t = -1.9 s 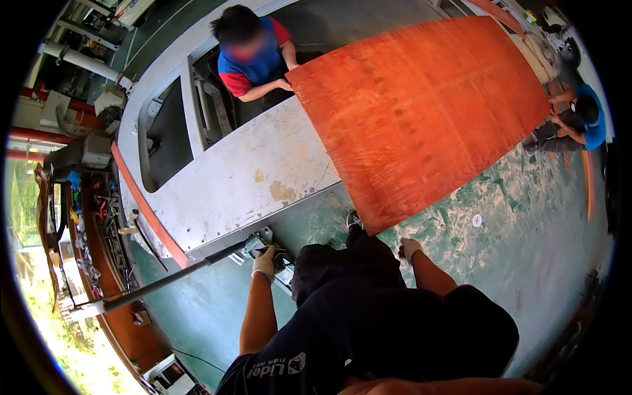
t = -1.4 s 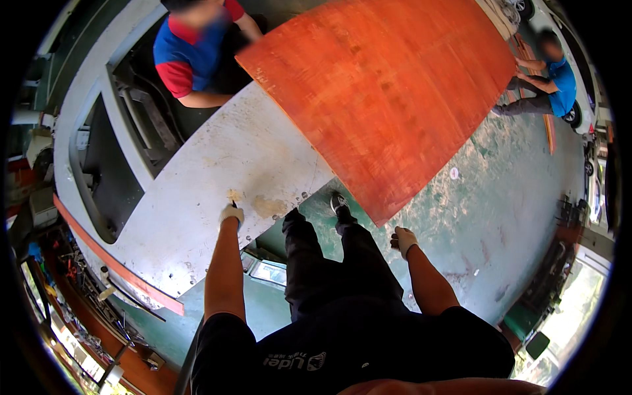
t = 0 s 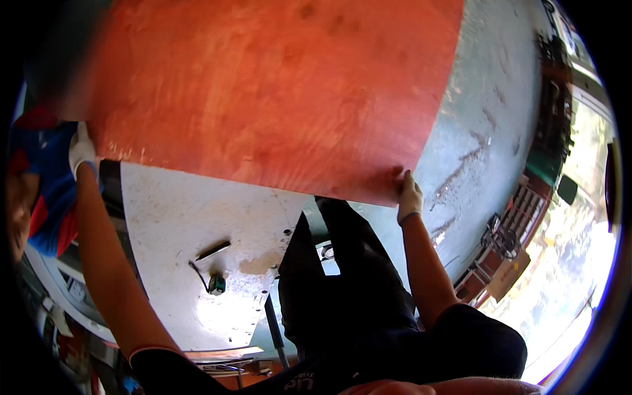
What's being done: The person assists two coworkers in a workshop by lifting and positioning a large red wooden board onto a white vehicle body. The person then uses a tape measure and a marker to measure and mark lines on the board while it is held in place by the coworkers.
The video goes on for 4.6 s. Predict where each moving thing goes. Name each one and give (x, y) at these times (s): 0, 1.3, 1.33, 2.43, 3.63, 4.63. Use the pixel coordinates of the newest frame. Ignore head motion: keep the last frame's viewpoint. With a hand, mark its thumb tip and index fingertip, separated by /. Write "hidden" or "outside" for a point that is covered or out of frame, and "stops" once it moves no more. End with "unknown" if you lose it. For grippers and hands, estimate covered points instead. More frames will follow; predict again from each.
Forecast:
large red wooden board: (286, 64) (325, 46) (331, 45) (410, 55) (434, 49) outside
left hand: (83, 118)/(84, 128) (182, 120)/(152, 133) (201, 112)/(165, 121) (410, 158)/(407, 153) (412, 165)/(414, 158) (410, 102)/(422, 72)
right hand: (409, 173)/(401, 179) (384, 209)/(390, 199) (384, 209)/(390, 199) (353, 196)/(351, 183) (394, 184)/(396, 171) (392, 162)/(382, 165)

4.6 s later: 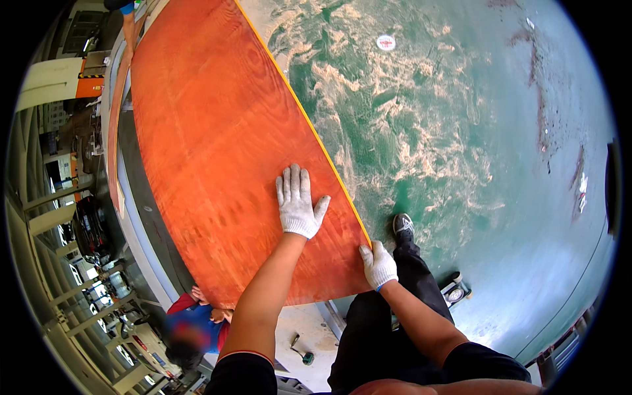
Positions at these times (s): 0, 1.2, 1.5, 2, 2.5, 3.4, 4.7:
large red wooden board: (227, 143) (257, 205) (252, 236) (264, 194) (224, 211) (268, 232) (268, 232)
green and black tape measure: (308, 357) (308, 357) (308, 357) (308, 357) (312, 351) (366, 355) (278, 290)
left hand: (326, 196)/(303, 169) (312, 274)/(286, 262) (320, 280)/(292, 271) (310, 348)/(297, 351) (315, 348)/(303, 348) (352, 350)/(373, 333) (288, 286)/(281, 293)
right hand: (363, 248)/(371, 247) (379, 282)/(389, 266) (384, 262)/(390, 252) (397, 237)/(409, 229) (364, 264)/(368, 251) (361, 351)/(362, 342) (381, 255)/(384, 248)

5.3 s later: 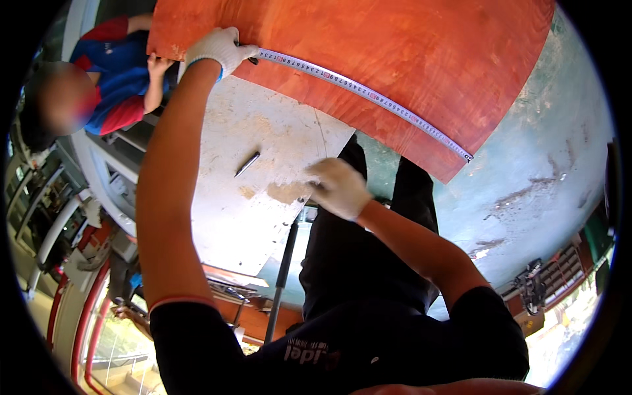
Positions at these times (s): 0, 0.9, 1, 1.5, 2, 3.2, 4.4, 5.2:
green and black tape measure: (235, 47) (242, 38) (238, 33) (255, 36) (255, 46) hidden outside hidden
black marker pen: (247, 164) (406, 98) (432, 65) (381, 51) (369, 54) (372, 56) (569, 157) hidden
left hand: (254, 49)/(231, 49) (253, 33)/(232, 35) (244, 31)/(226, 35) (255, 29)/(231, 30) (257, 30)/(231, 30) unknown
right hand: (314, 183)/(314, 175) (411, 113)/(402, 94) (435, 66)/(424, 60) (362, 59)/(366, 48) (352, 58)/(354, 50) (353, 59)/(356, 49) (568, 152)/(564, 151) unknown

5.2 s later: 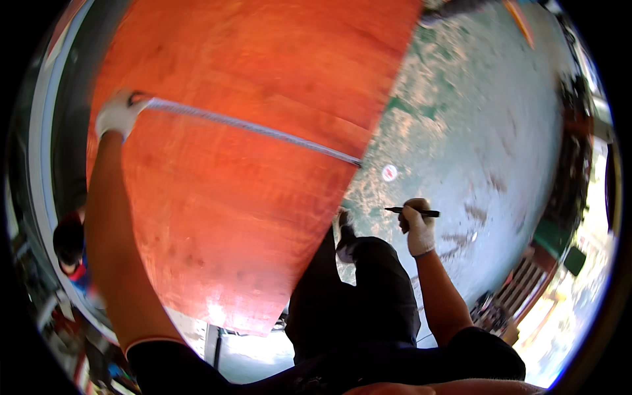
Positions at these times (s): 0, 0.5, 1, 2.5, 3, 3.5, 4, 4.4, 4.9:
green and black tape measure: (134, 100) (152, 86) hidden (150, 102) (184, 46) outside outside outside outside
black marker pen: (413, 211) (240, 76) (228, 83) (249, 58) (356, 1) outside outside outside outside
left hand: (145, 99)/(134, 98) (162, 89)/(148, 89) (157, 93)/(142, 95) (151, 100)/(140, 98) (194, 52)/(181, 47) outside outside outside outside
right hand: (408, 209)/(407, 207) (231, 86)/(233, 85) (218, 93)/(217, 88) (242, 57)/(246, 57) outside outside outside outside outside

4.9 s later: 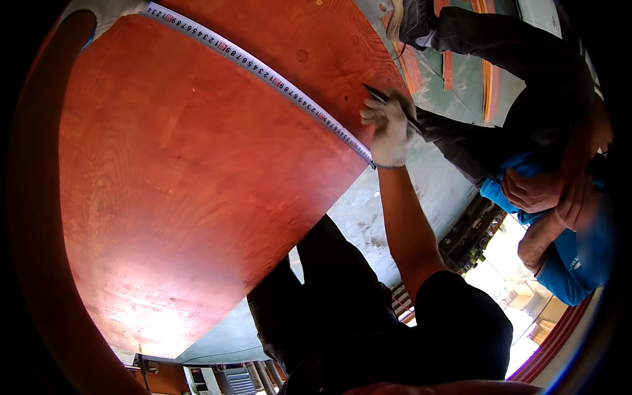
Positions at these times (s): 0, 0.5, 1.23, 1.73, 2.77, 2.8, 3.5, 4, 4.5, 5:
green and black tape measure: (133, 4) hidden hidden hidden hidden hidden (204, 263) (243, 346) (290, 341) (236, 373)
black marker pen: (393, 110) (402, 137) outside outside outside outside (406, 141) (306, 268) (231, 302) (158, 346)
right hand: (394, 102)/(385, 92) (409, 134)/(400, 121) outside outside outside outside (407, 130)/(412, 140) (298, 266)/(302, 268) (223, 300)/(230, 304) (155, 346)/(158, 345)

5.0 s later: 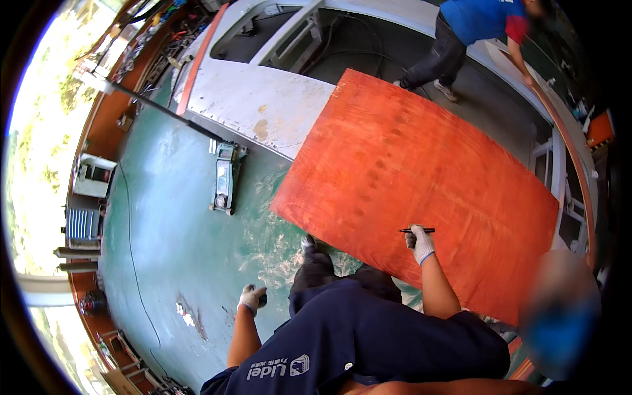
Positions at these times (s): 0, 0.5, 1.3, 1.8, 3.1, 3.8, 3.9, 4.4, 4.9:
green and black tape measure: (261, 299) (272, 144) (273, 128) stops
black marker pen: (418, 230) (391, 349) (341, 285) (325, 276) (290, 206) (313, 134) stops
narrow red wooden board: (571, 148) (571, 148) (571, 148) (571, 148) (388, 135) (360, 123) (356, 122) (351, 125) (350, 125)
left hand: (264, 287)/(256, 283) (278, 146)/(268, 135) (238, 220)/(229, 217) (214, 195)/(210, 195) (325, 133)/(322, 120) (355, 80)/(349, 65) (360, 76)/(353, 63) (358, 84)/(356, 78) (356, 83)/(355, 79)
right hand: (416, 227)/(413, 229) (395, 340)/(391, 343) (340, 279)/(339, 280) (324, 271)/(322, 272) (292, 202)/(290, 201) (308, 138)/(318, 138) stops

